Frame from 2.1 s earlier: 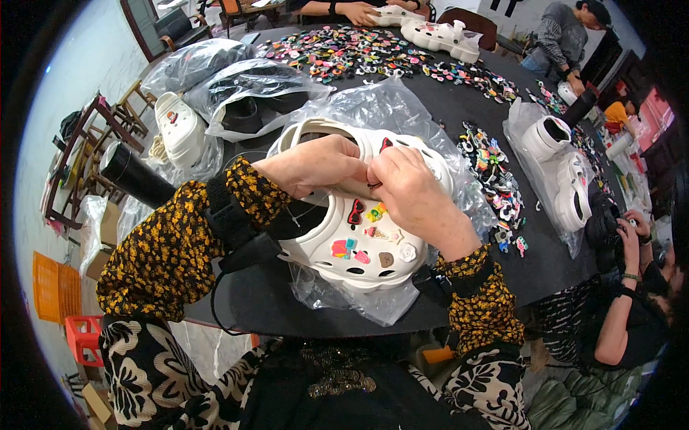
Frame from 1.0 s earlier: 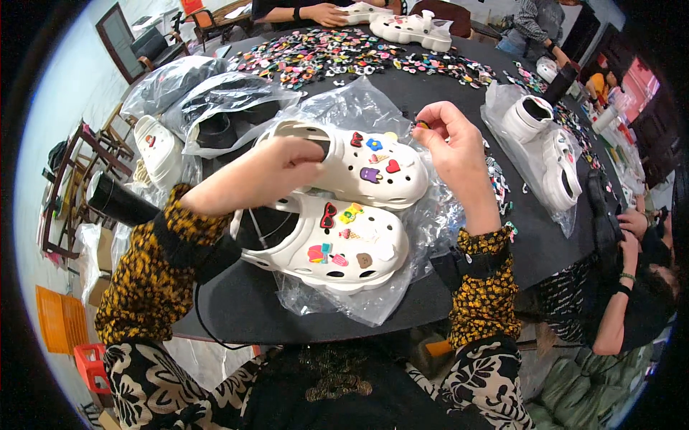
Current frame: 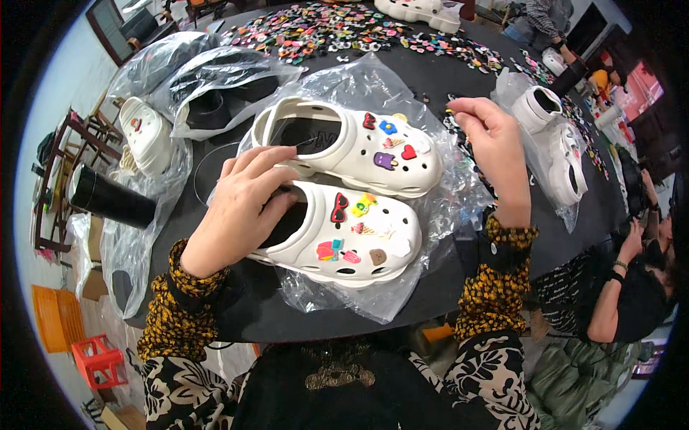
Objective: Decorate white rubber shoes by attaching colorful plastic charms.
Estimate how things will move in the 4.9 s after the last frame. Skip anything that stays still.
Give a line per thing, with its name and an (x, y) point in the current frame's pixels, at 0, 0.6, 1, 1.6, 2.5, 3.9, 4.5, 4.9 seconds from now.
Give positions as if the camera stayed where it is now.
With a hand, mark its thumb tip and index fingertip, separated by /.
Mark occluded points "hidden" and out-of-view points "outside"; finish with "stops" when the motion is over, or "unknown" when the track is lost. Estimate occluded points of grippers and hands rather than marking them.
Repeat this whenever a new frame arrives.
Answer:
white clog with red sunglasses charm: (328, 233) (325, 233) (324, 234) (320, 232) (324, 217) (329, 219) (322, 218) (322, 220)
left hand: (279, 199)/(291, 177) (283, 202)/(292, 176) (283, 199)/(293, 175) (286, 200)/(291, 177) (288, 239)/(292, 231) (273, 236)/(296, 225) (274, 241)/(284, 241) (280, 242)/(293, 233)
right hand: (459, 118)/(452, 111) (362, 198)/(347, 185) (363, 195)/(348, 183) (354, 262)/(336, 238) (301, 250)/(316, 242) (281, 248)/(309, 244) stops

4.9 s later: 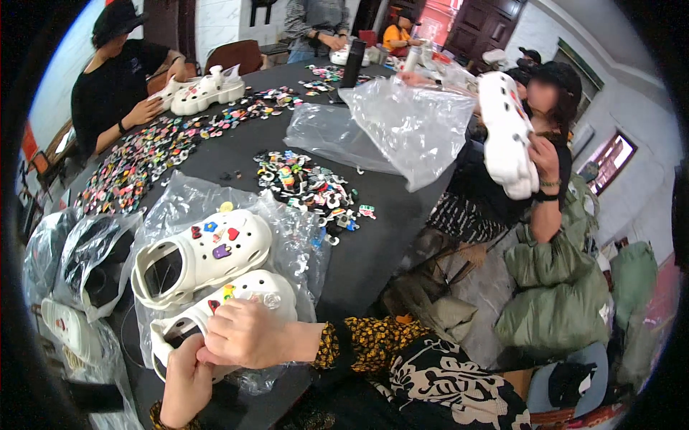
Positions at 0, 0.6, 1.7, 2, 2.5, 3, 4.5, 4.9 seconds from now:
left hand: (203, 354)/(207, 343) (222, 345)/(227, 346) (219, 346)/(224, 350) (230, 339)/(235, 344) (225, 333)/(232, 337) (221, 329)/(231, 340) (217, 339)/(227, 345) (222, 333)/(232, 335)
right hand: (206, 357)/(219, 340) (204, 344)/(222, 339) (205, 340)/(228, 337) (212, 325)/(224, 323) (234, 337)/(228, 325) (224, 334)/(228, 326) (246, 344)/(235, 337) (247, 346)/(233, 340)

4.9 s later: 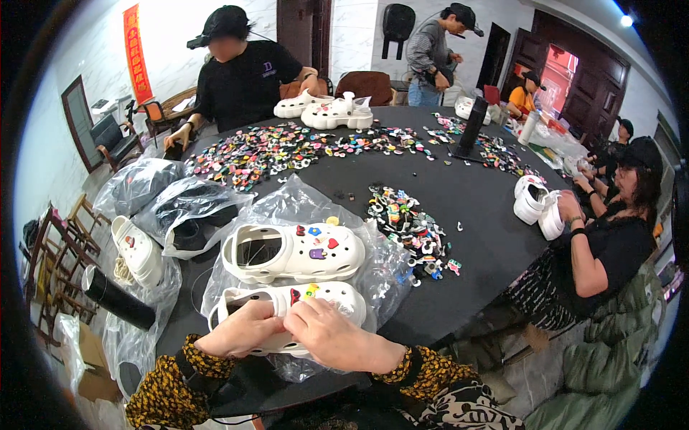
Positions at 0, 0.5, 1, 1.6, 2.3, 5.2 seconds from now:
left hand: (285, 316)/(292, 323) (293, 319)/(299, 324) (294, 309)/(294, 323) (292, 315)/(290, 326) (298, 321)/(303, 320) (287, 331)/(297, 314)
right hand: (301, 336)/(292, 326) (300, 336)/(298, 330) (302, 338)/(296, 332) (306, 334)/(300, 332) (344, 307)/(346, 299) unknown

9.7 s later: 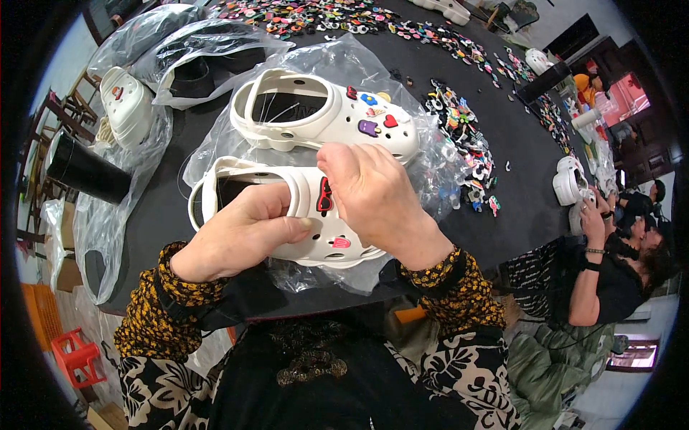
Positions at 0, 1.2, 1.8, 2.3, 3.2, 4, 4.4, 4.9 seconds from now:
left hand: (310, 230)/(328, 204) (307, 218)/(316, 203) (307, 219)/(319, 206) (308, 221)/(322, 203) (288, 189)/(285, 163) (284, 150)/(298, 122) (292, 151)/(303, 128) (294, 152)/(304, 128)
right hand: (332, 174)/(333, 167) (386, 183)/(384, 172) (364, 193)/(362, 179) (366, 194)/(365, 181) (406, 73)/(392, 65) (386, 107)/(374, 100) (373, 122)/(370, 112) (365, 120)/(363, 111)

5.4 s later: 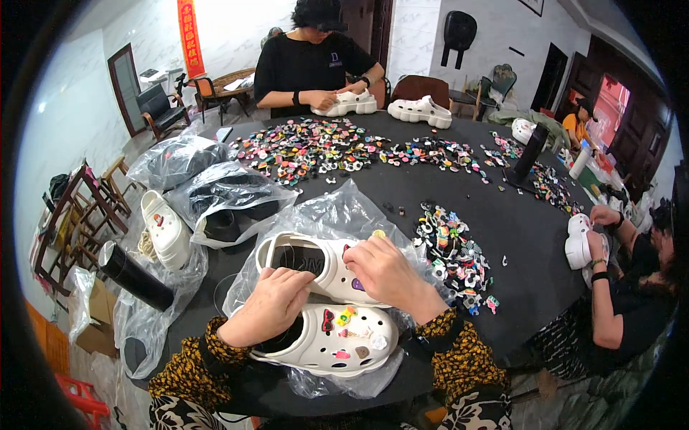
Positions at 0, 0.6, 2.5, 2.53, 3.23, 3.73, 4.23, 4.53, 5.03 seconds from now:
left hand: (303, 293)/(310, 279) (306, 293)/(310, 277) (315, 302)/(303, 288) (316, 303)/(304, 287) (315, 303)/(305, 286) stops
right hand: (352, 267)/(350, 261) (343, 270)/(356, 263) (368, 257)/(363, 239) stops

